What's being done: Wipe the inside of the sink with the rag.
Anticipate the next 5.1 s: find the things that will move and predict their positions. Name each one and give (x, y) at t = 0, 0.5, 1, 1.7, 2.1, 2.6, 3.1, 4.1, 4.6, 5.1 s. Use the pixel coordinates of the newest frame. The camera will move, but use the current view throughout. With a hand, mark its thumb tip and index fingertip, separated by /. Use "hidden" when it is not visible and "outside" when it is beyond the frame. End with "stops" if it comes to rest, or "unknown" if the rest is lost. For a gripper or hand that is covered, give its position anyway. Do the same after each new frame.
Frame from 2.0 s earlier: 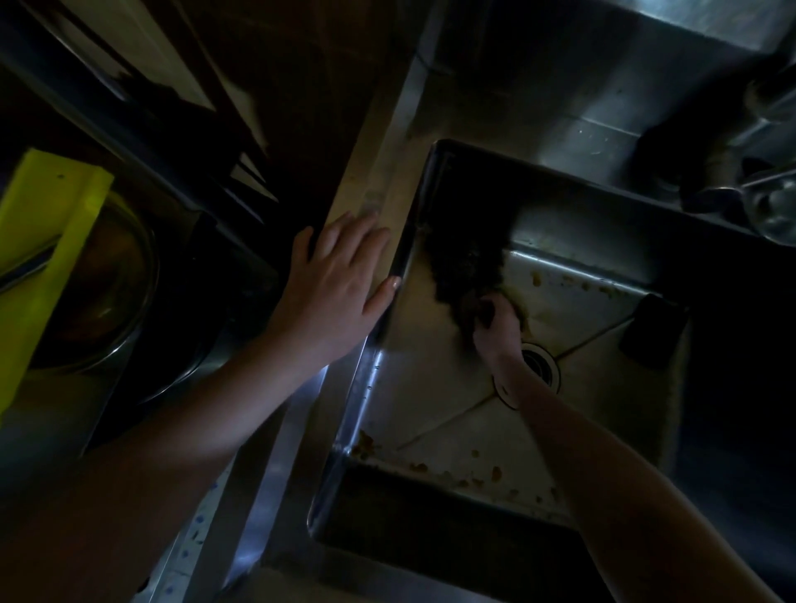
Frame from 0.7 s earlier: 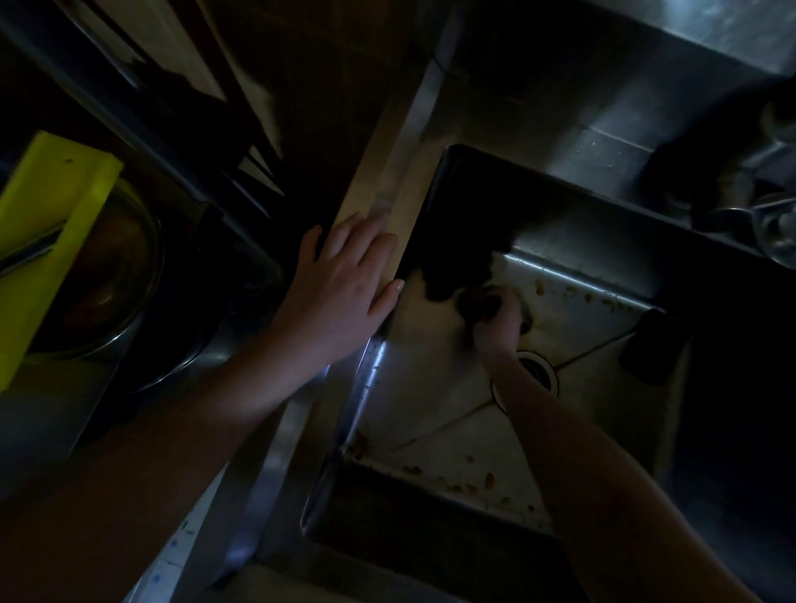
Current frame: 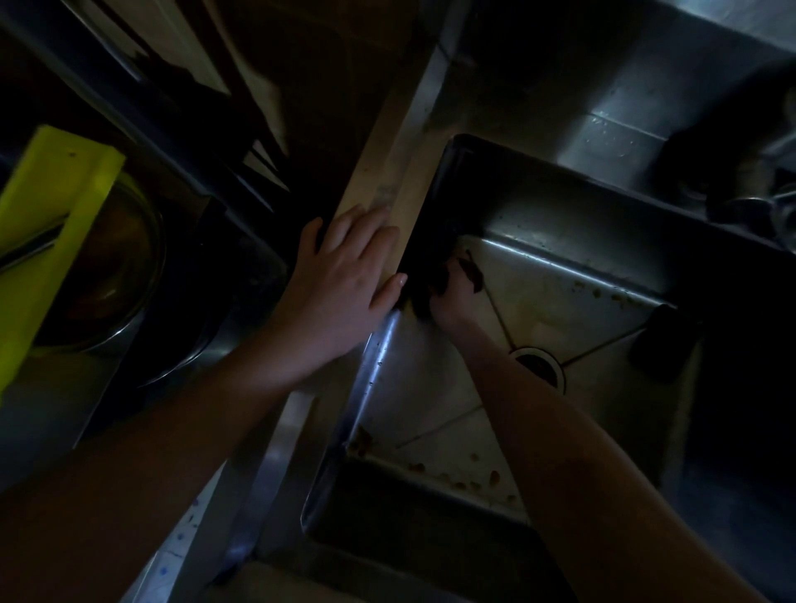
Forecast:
dark gray rag: (453, 276) (449, 347) (462, 273) (483, 375) (464, 338) (501, 330) (502, 306) (456, 291) (460, 258) (501, 340)
black steel wool scrubber: (424, 283) (388, 365) (401, 332) (401, 332) (436, 297) (446, 272) stops
right hand: (430, 283)/(435, 263) (435, 370)/(430, 357) (457, 278)/(468, 260) (489, 383)/(483, 367) (462, 357)/(450, 338) (512, 341)/(506, 323) (494, 324)/(486, 301) (449, 302)/(445, 286) (444, 272)/(447, 246) (499, 359)/(498, 338)

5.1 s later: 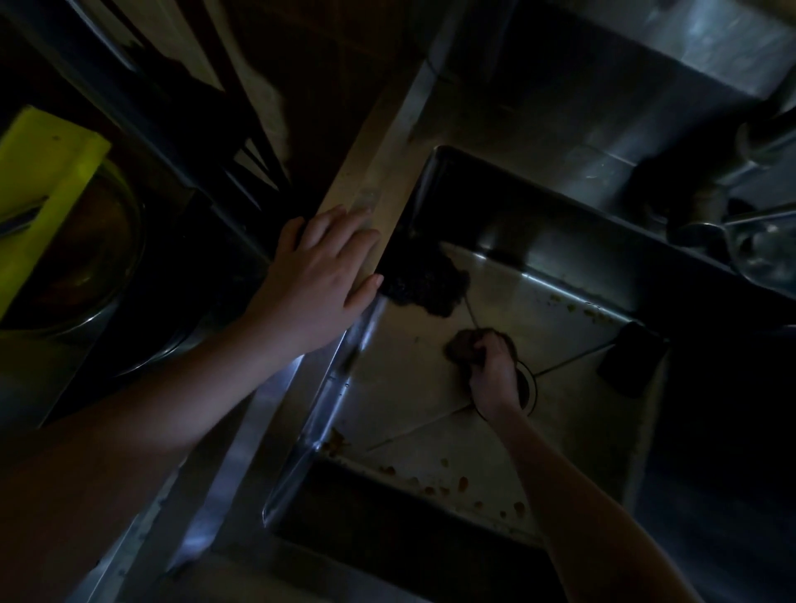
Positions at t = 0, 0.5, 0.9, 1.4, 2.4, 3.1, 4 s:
dark gray rag: (476, 348) (400, 334) (435, 360) (425, 371) (356, 435) (350, 434) (461, 495)
left hand: (377, 273)/(369, 235) (376, 275)/(369, 237) (376, 274)/(368, 237) (366, 284)/(367, 237) (320, 376)/(319, 325) (310, 413)/(306, 360) (346, 515)/(329, 458)
right hand: (474, 367)/(474, 346) (392, 355)/(378, 332) (438, 393)/(422, 367) (428, 394)/(415, 374) (340, 468)/(334, 457) (328, 462)/(328, 453) (458, 512)/(447, 500)

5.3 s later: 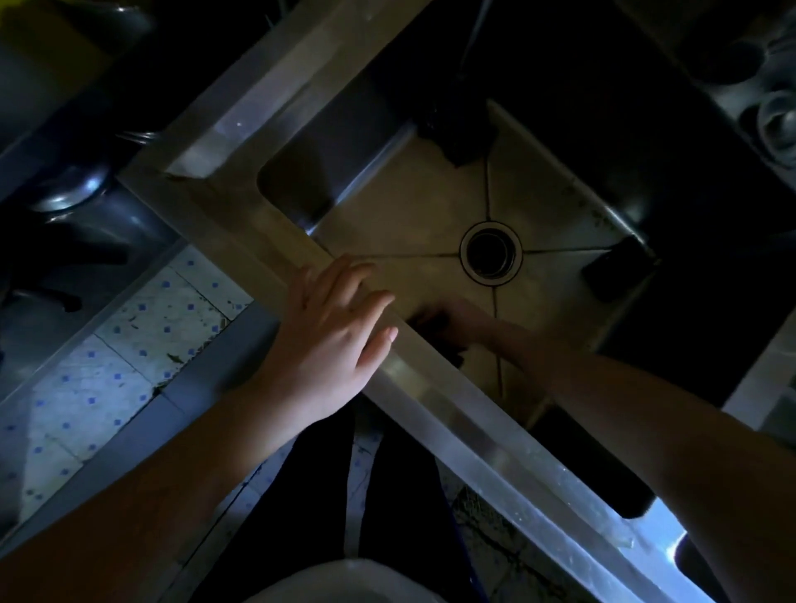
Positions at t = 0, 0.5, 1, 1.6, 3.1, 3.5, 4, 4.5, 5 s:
dark gray rag: (435, 327) (493, 377) (524, 392) (550, 372) (547, 320) (602, 304) (563, 317) (599, 313) (548, 254)
left hand: (389, 328)/(380, 305) (457, 362)/(442, 350) (477, 378)/(454, 365) (511, 374)/(482, 357) (624, 94)/(648, 54) (624, 81)/(634, 51) (633, 77)/(632, 55) stops
right hand: (432, 333)/(421, 325) (500, 376)/(492, 381) (525, 392)/(511, 385) (553, 384)/(551, 363) (533, 333)/(536, 323) (600, 312)/(608, 299) (557, 332)/(567, 321) (593, 330)/(616, 310) (535, 265)/(549, 244)

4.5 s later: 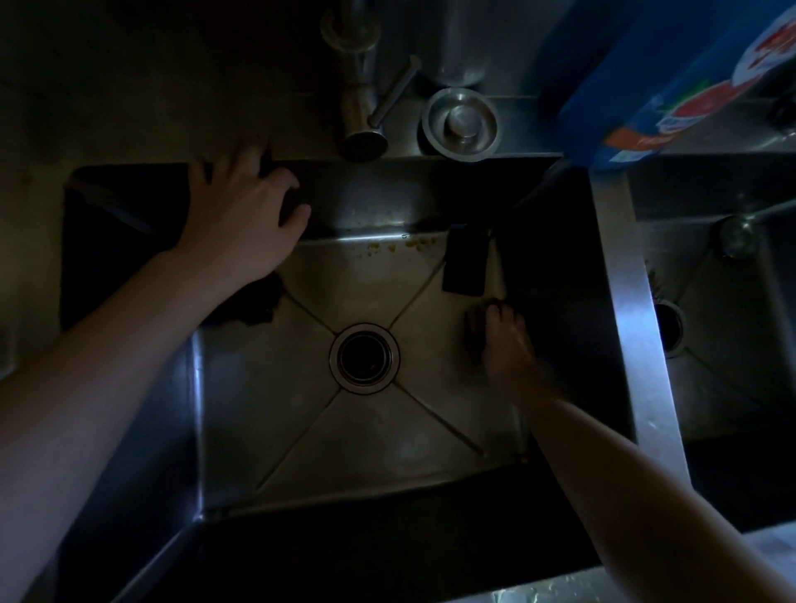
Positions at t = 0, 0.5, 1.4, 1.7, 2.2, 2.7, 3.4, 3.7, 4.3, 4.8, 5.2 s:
dark gray rag: (486, 322) (406, 318) (387, 256) (312, 274) (447, 240) (334, 240) (369, 254) (318, 265) (416, 263) (359, 327) (405, 262)
left hand: (305, 202)/(288, 178) (304, 201)/(290, 177) (248, 201)/(250, 138) (250, 198)/(250, 133) stops
right hand: (495, 341)/(495, 306) (404, 339)/(399, 308) (387, 251)/(393, 239) (308, 288)/(307, 270) (439, 239)/(450, 232) (323, 233)/(334, 223) (364, 244)/(366, 235) (309, 287)/(301, 276) (411, 269)/(414, 249) (375, 347)/(357, 341) (408, 283)/(402, 266)

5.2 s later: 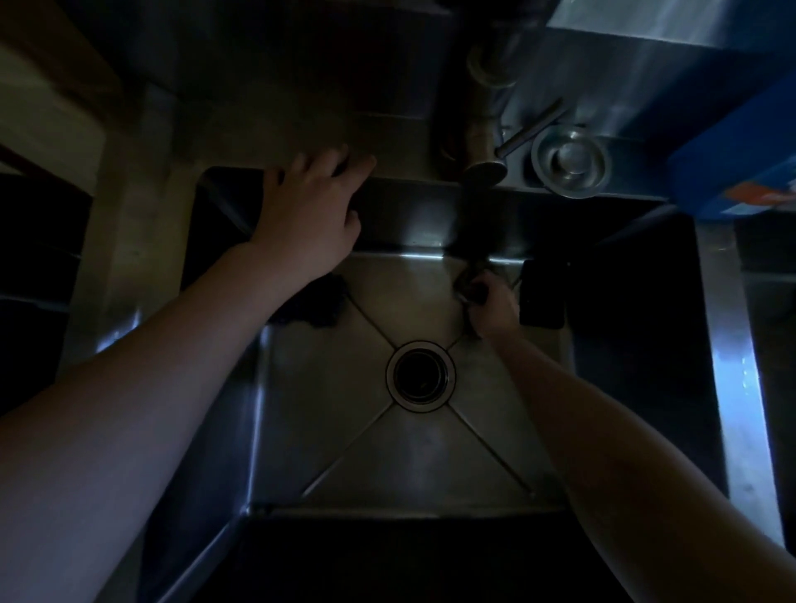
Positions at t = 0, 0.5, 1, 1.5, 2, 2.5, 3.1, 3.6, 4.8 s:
dark gray rag: (474, 285) (422, 290) (379, 334) (361, 358) (352, 451) (375, 466) (507, 363) (509, 368) (390, 345)
left hand: (353, 206)/(368, 147) (316, 259)/(326, 195) (241, 337)/(233, 274) (227, 373)/(217, 311) (236, 358)/(221, 306) (270, 449)/(255, 394) (342, 456)/(334, 409) (276, 453)/(264, 395) (229, 419)/(211, 370)
right hand: (474, 306)/(470, 288) (426, 304)/(420, 285) (389, 355)/(372, 343) (372, 379)/(355, 362) (359, 467)/(343, 461) (389, 487)/(368, 485) (506, 383)/(501, 366) (513, 382)/(509, 360) (406, 358)/(383, 347)

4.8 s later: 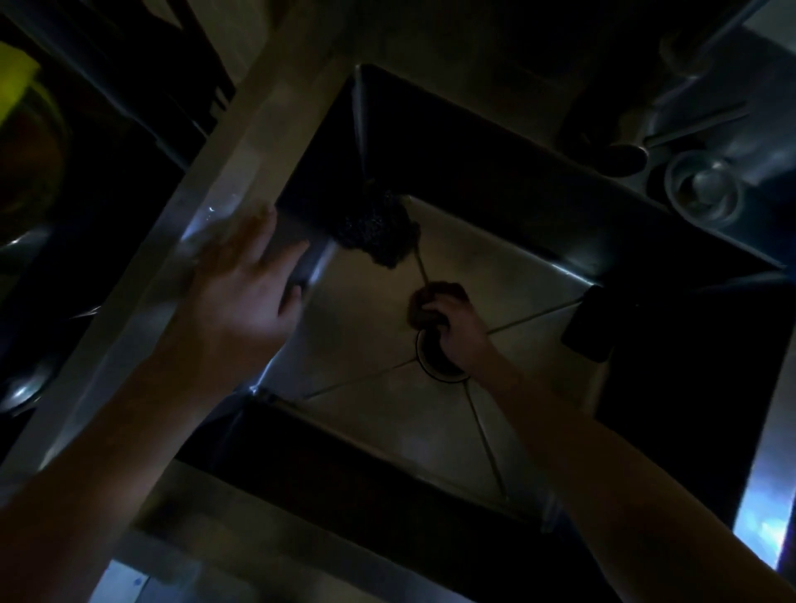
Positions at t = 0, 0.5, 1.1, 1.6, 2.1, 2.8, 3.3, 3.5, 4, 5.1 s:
dark gray rag: (435, 306) (429, 284) (341, 351) (315, 353) (390, 344) (446, 392) (412, 433) (460, 428) (505, 457) (490, 375)
left hand: (296, 285)/(296, 238) (296, 285)/(298, 241) (290, 291)/(294, 247) (289, 297)/(296, 246) (290, 296)/(297, 246) (281, 340)/(296, 291) (314, 459)/(334, 411) (324, 483)/(340, 445) (388, 509)/(391, 470) (378, 501)/(367, 466)
right hand: (445, 323)/(428, 306) (430, 304)/(420, 291) (335, 371)/(326, 363) (307, 387)/(289, 374) (384, 371)/(367, 354) (449, 406)/(451, 403) (423, 471)/(400, 461) (478, 458)/(457, 438) (507, 481)/(501, 474) (490, 410)/(482, 388)

